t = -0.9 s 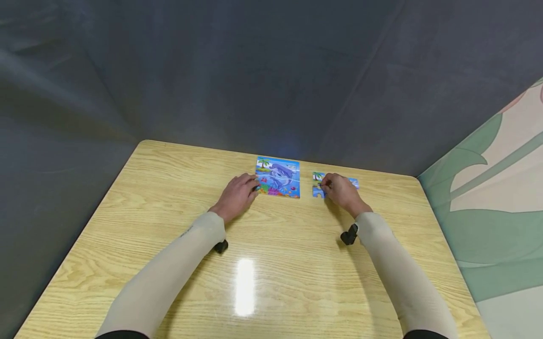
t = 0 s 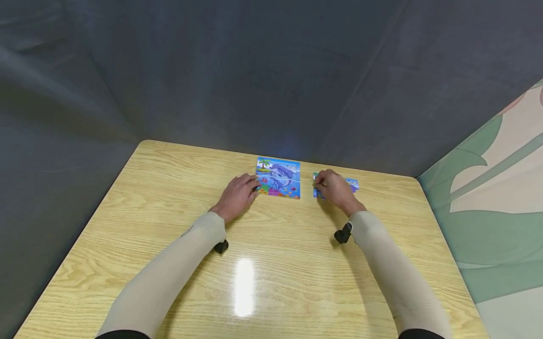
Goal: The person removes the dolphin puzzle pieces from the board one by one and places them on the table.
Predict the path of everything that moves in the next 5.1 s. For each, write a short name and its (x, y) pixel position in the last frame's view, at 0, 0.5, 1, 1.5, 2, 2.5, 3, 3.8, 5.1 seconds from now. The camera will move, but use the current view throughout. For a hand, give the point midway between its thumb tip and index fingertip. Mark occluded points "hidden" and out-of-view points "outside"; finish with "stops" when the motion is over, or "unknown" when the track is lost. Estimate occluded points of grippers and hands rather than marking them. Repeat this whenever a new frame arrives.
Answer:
dolphin face puzzle piece: (278, 177) (278, 177) (278, 177) (278, 177) (277, 176) (278, 174) (278, 174) (281, 177) (293, 197)
right hand: (322, 185) (304, 182) (286, 181) (282, 178) (281, 175) (282, 174) (281, 174) (287, 169) (301, 188)

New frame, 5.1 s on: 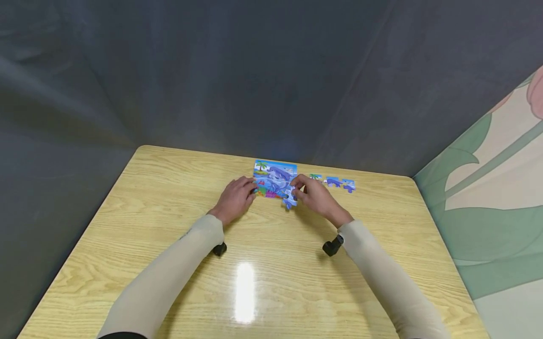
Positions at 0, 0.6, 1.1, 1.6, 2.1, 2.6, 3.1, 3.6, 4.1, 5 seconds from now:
dolphin face puzzle piece: (289, 199) (301, 200) (310, 201) (322, 201) (332, 201) stops
right hand: (297, 189) (308, 192) (318, 193) (331, 194) (341, 192) (343, 190) (342, 189) (341, 193) (341, 192) (303, 188)

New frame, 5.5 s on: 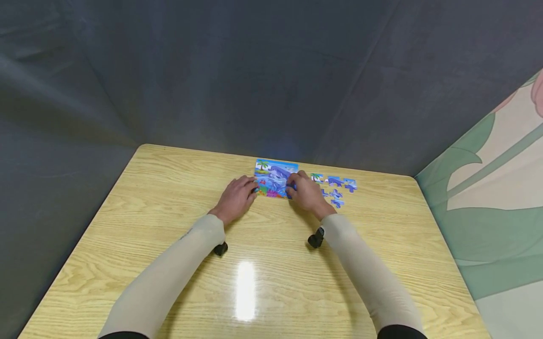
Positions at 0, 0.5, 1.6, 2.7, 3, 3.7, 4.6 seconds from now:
dolphin body edge puzzle piece: hidden hidden (287, 178) (284, 179) (284, 183) (288, 191) (303, 205)
right hand: (293, 187) (286, 181) (287, 180) (290, 177) (291, 179) (295, 188) (308, 203)

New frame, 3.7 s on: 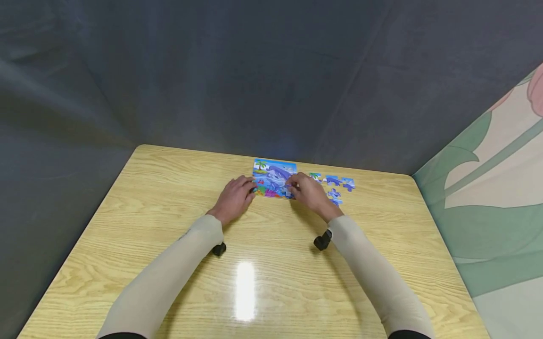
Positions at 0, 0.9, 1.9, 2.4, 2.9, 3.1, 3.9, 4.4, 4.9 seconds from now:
dolphin body edge puzzle piece: (286, 190) (301, 205) (343, 204) (353, 205) (355, 202) (353, 200) (350, 198) (350, 201) hidden
right hand: (293, 187) (306, 202) (347, 200) (359, 200) (360, 198) (358, 197) (354, 195) (355, 197) (330, 186)

